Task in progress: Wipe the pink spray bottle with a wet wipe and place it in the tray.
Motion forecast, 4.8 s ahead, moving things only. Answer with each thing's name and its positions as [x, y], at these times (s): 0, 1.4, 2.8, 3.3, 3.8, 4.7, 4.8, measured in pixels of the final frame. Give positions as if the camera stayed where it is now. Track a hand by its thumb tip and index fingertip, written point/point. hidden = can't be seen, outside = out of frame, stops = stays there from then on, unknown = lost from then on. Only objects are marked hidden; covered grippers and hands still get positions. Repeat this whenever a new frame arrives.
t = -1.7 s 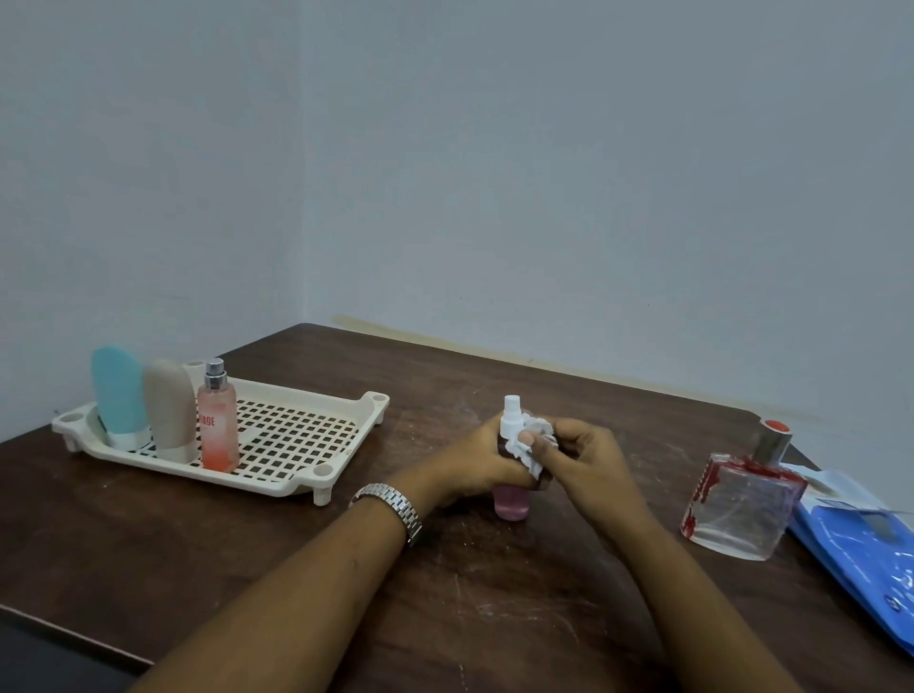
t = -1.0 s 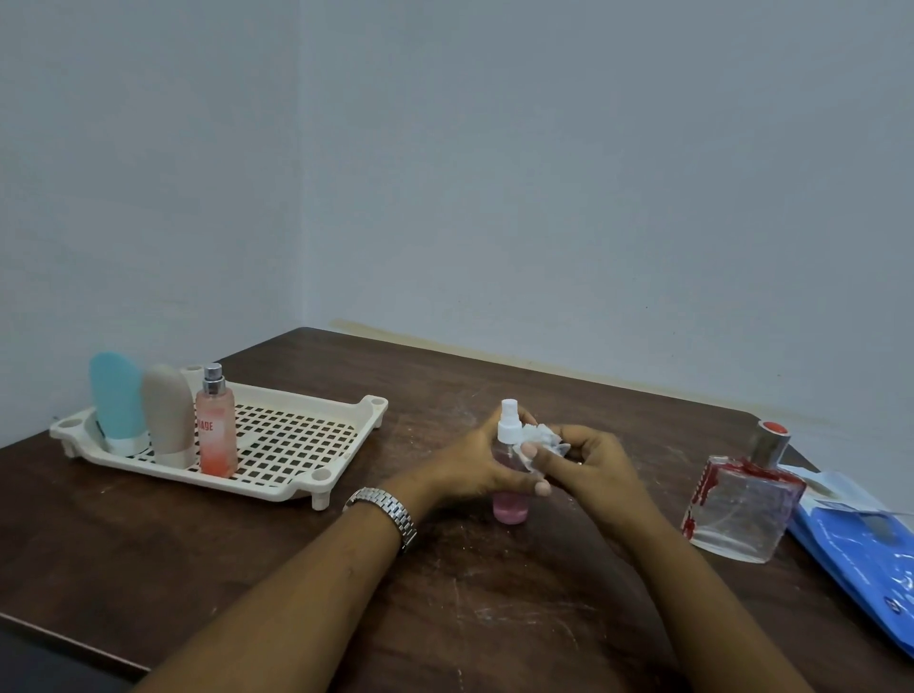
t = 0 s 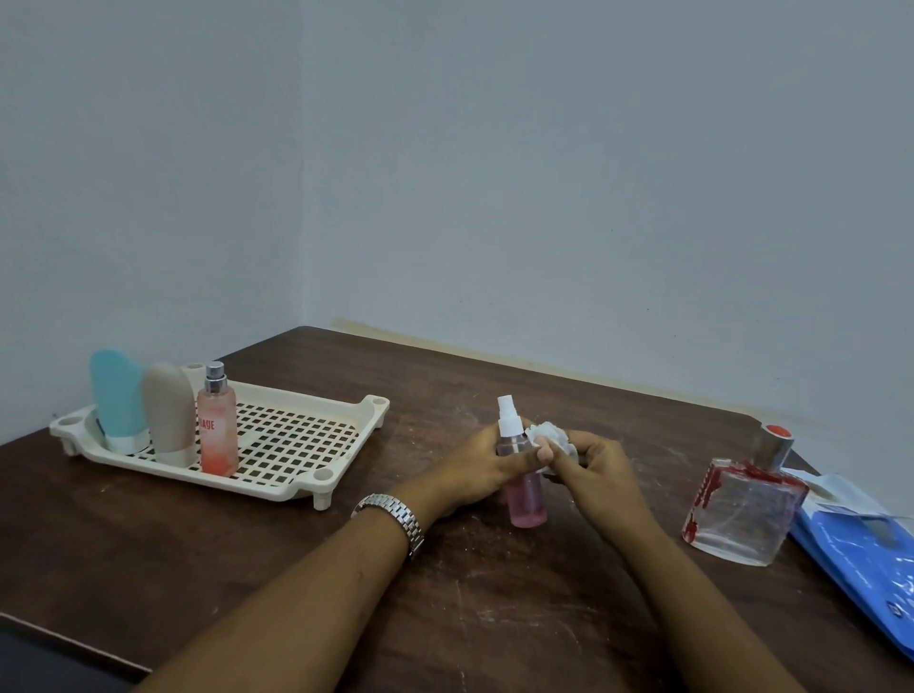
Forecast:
pink spray bottle: [518, 467] [488, 426] [516, 420] [506, 419] [515, 441] [504, 420] [507, 422]
white wet wipe: [551, 443] [527, 445] [570, 442] [566, 438] [545, 437] [545, 445] [549, 445]
left hand: [551, 450]/[546, 439] [495, 380]/[488, 392] [519, 408]/[505, 394] [504, 395]/[496, 388] [523, 414]/[524, 397] [509, 395]/[500, 377] [511, 398]/[502, 380]
right hand: [536, 439]/[526, 442] [513, 453]/[518, 441] [547, 442]/[546, 451] [548, 429]/[545, 438] [533, 434]/[517, 457] [520, 445]/[518, 443] [522, 447]/[521, 450]

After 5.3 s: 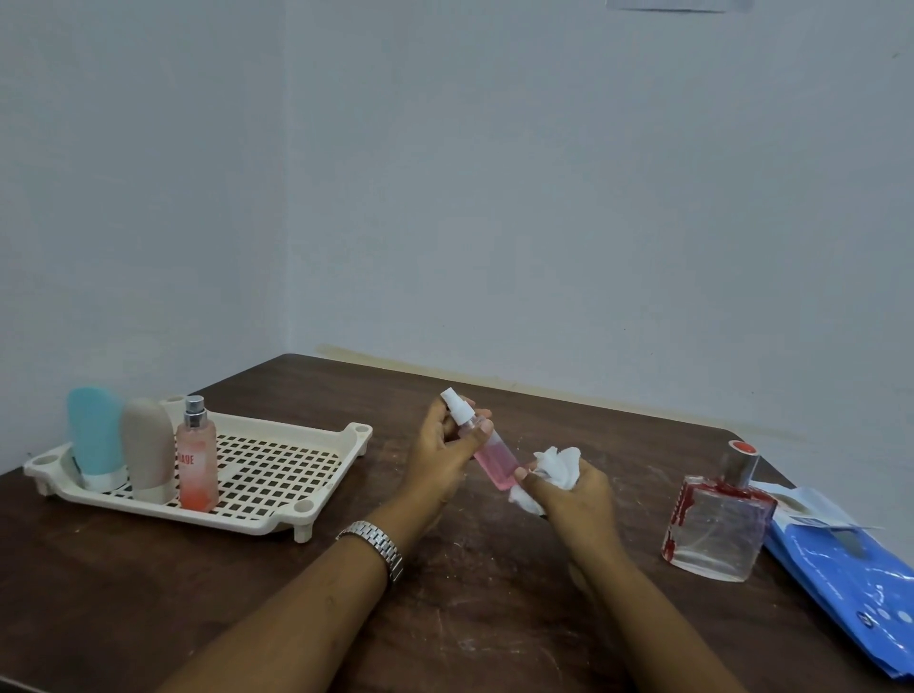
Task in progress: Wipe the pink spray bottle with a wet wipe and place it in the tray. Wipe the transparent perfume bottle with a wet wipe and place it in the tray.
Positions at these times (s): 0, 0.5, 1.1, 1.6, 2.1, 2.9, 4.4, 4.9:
pink spray bottle: [483, 442] [496, 460] [464, 445] [464, 447] [337, 429] [242, 459] [232, 464] [232, 464]
white wet wipe: [551, 472] [521, 450] [494, 491] [488, 490] [472, 498] [476, 502] hidden hidden
left hand: [485, 425]/[477, 405] [512, 440]/[502, 419] [478, 414]/[465, 402] [487, 432]/[467, 392] [369, 413]/[323, 388] [268, 438]/[232, 408] [670, 439]/[670, 418] [757, 466]/[725, 444]
right hand: [518, 466]/[530, 457] [507, 456]/[490, 455] [481, 489]/[479, 475] [477, 496]/[479, 486] [467, 504]/[470, 503] [477, 510]/[472, 507] unknown

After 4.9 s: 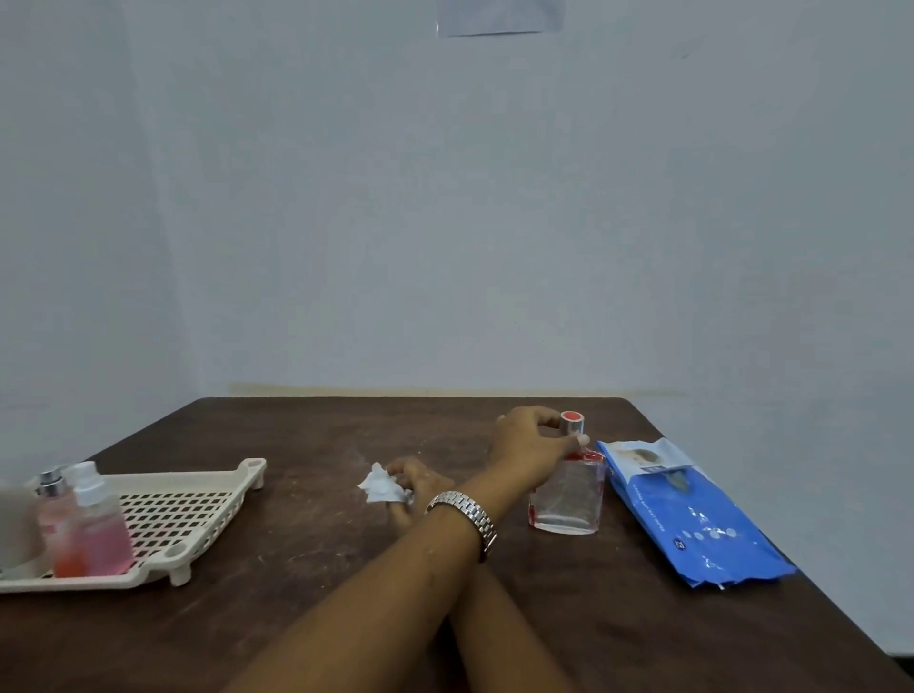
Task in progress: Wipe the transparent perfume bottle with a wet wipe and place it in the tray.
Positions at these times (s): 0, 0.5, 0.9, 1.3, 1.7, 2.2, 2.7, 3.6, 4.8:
white wet wipe: hidden hidden [404, 480] [409, 439] [347, 420] [358, 424] [364, 428] [388, 435] [396, 428]
transparent perfume bottle with red trim: [567, 483] [481, 401] [329, 462] [342, 482] [362, 482] [368, 485] [368, 484] [371, 485] [381, 481]
left hand: [584, 433]/[565, 417] [471, 345]/[468, 343] [339, 412]/[335, 413] [353, 433]/[348, 434] [373, 430]/[370, 419] [374, 441]/[376, 427] [369, 448]/[382, 430] [376, 437]/[387, 416] [365, 433]/[383, 404]

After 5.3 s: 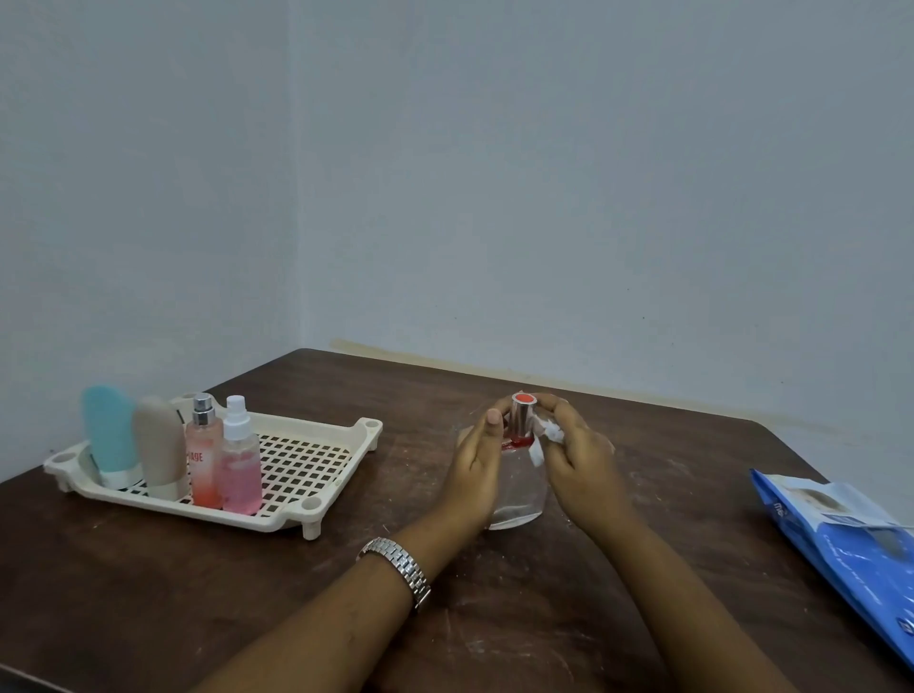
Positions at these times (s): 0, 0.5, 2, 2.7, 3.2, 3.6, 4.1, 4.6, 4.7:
white wet wipe: [547, 434] [562, 447] [483, 446] [503, 442] [548, 420] [531, 431] [541, 442] [519, 459] [514, 458]
transparent perfume bottle with red trim: [517, 473] [521, 472] [501, 475] [507, 475] [515, 472] [508, 470] [503, 476] [495, 475] [491, 474]
left hand: [500, 402]/[527, 391] [512, 416]/[536, 403] [449, 387]/[530, 423] [491, 395]/[534, 433] [514, 418]/[531, 409] [503, 412]/[520, 400] [512, 405]/[529, 411] [492, 396]/[517, 402] [486, 396]/[513, 399]
right hand: [541, 424]/[521, 398] [565, 436]/[534, 420] [482, 473]/[478, 455] [508, 445]/[494, 433] [557, 394]/[539, 407] [535, 428]/[522, 401] [540, 429]/[522, 418] [512, 437]/[502, 433] [515, 442]/[501, 425]

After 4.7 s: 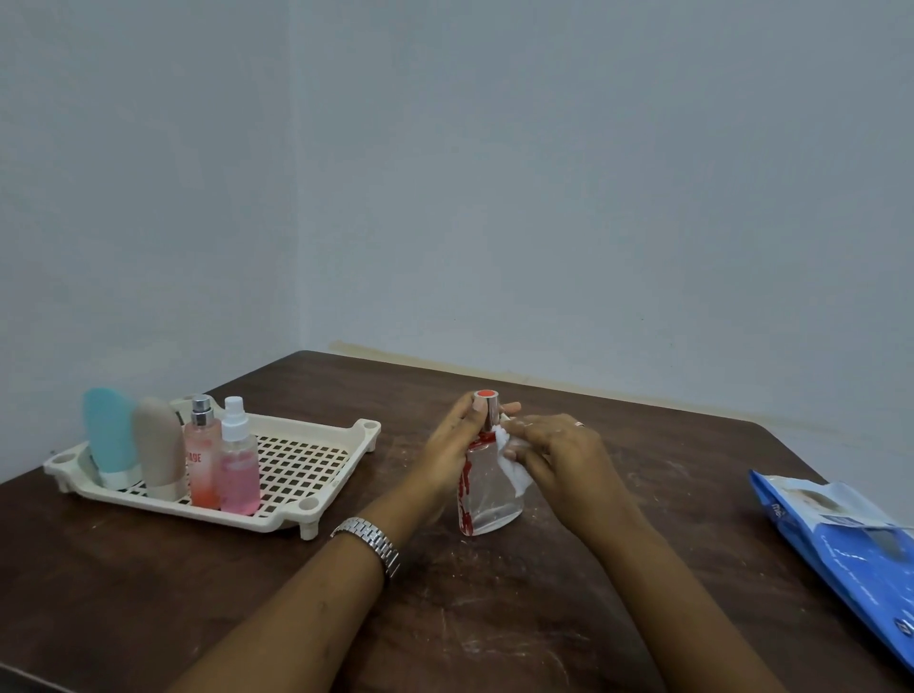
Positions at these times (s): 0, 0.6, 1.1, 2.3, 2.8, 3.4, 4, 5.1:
white wet wipe: [511, 460] [531, 460] [532, 466] [469, 457] [482, 457] [514, 452] [523, 449] [472, 476]
left hand: [483, 398]/[510, 401] [477, 396]/[496, 410] [466, 393]/[492, 410] [437, 385]/[504, 418] [449, 386]/[511, 428] [455, 388]/[510, 432] [466, 393]/[500, 421] [461, 394]/[508, 429]
right hand: [513, 444]/[499, 427] [538, 451]/[527, 431] [511, 457]/[513, 448] [471, 460]/[459, 438] [483, 464]/[467, 445] [508, 453]/[498, 438] [509, 448]/[506, 431] [464, 477]/[453, 460]

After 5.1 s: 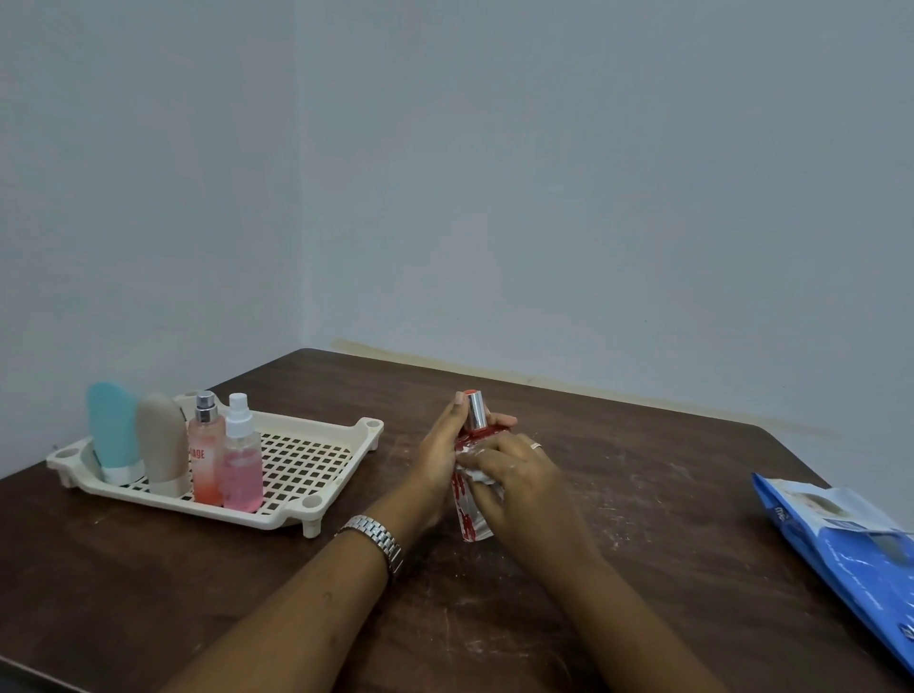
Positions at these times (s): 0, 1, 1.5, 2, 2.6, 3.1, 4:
white wet wipe: [476, 473] [493, 463] [503, 456] [511, 454] [524, 454] [490, 462] [473, 479]
left hand: [465, 392]/[511, 427] [468, 390]/[511, 429] [467, 389]/[502, 419] [463, 394]/[497, 420] [463, 396]/[497, 414] [464, 394]/[497, 421] [454, 387]/[509, 432]
right hand: [468, 475]/[456, 457] [482, 461]/[469, 448] [491, 451]/[483, 441] [494, 448]/[493, 440] [506, 446]/[504, 440] [481, 458]/[471, 445] [461, 480]/[453, 471]

